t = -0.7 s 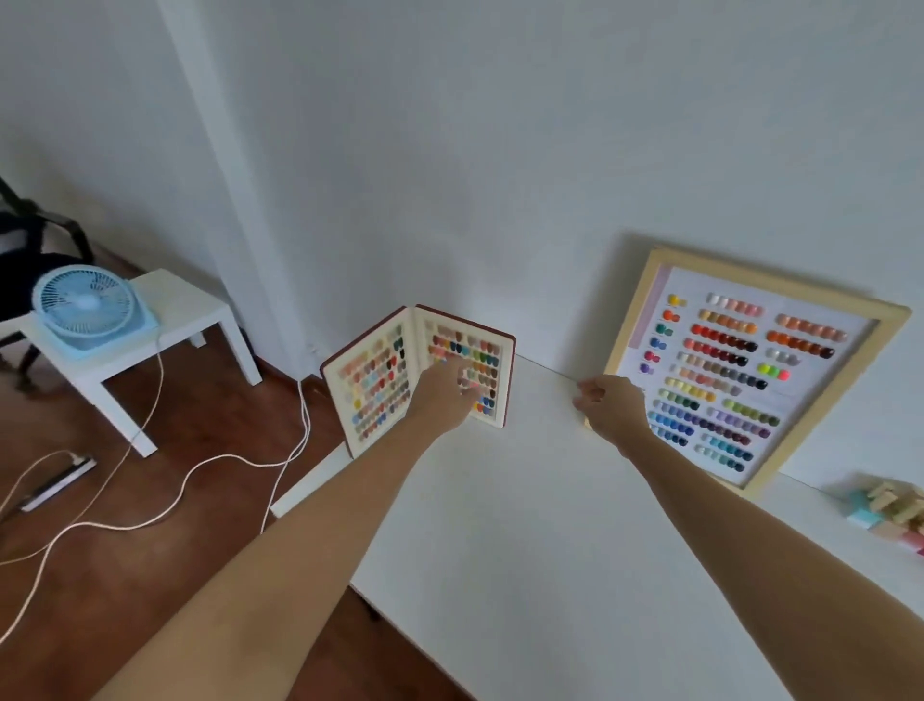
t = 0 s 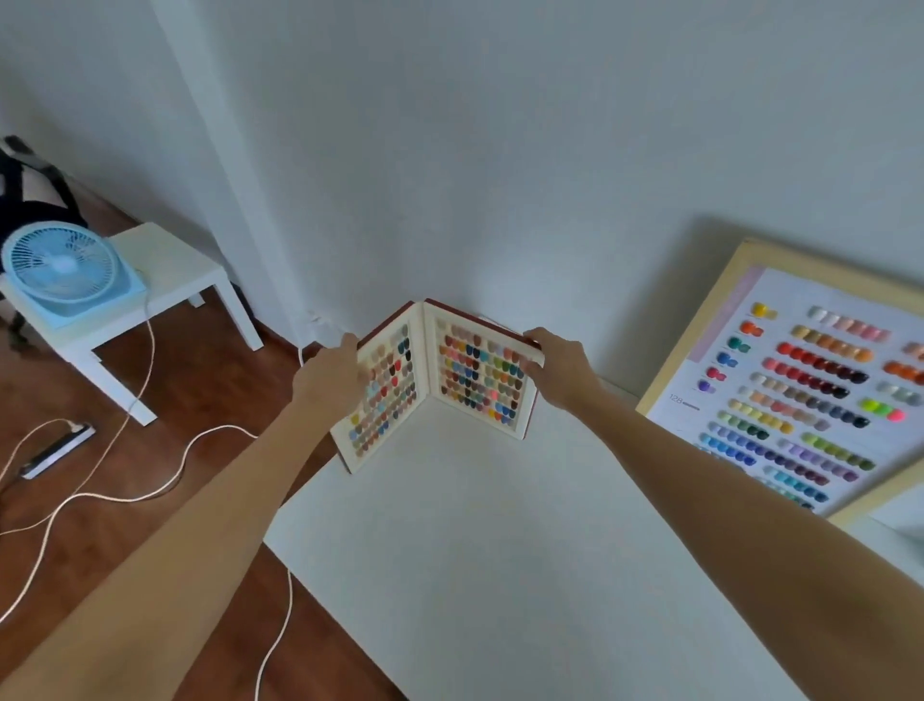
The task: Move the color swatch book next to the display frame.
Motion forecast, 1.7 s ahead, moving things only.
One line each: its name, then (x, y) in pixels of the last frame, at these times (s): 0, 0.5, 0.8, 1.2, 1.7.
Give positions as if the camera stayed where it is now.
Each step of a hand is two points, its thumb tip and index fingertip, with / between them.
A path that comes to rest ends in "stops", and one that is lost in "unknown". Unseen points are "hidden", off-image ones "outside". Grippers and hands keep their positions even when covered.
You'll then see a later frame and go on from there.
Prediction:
open color swatch book: (429, 373) (465, 333) (503, 307) (510, 308) (517, 311)
left hand: (367, 367)/(355, 349) (405, 315)/(398, 310) (451, 288)/(443, 286) (461, 291)/(452, 286) (488, 294)/(479, 262)
right hand: (522, 357)/(524, 339) (579, 323)/(577, 326) (618, 301)/(618, 302) (622, 304)/(622, 298) (640, 308)/(642, 279)

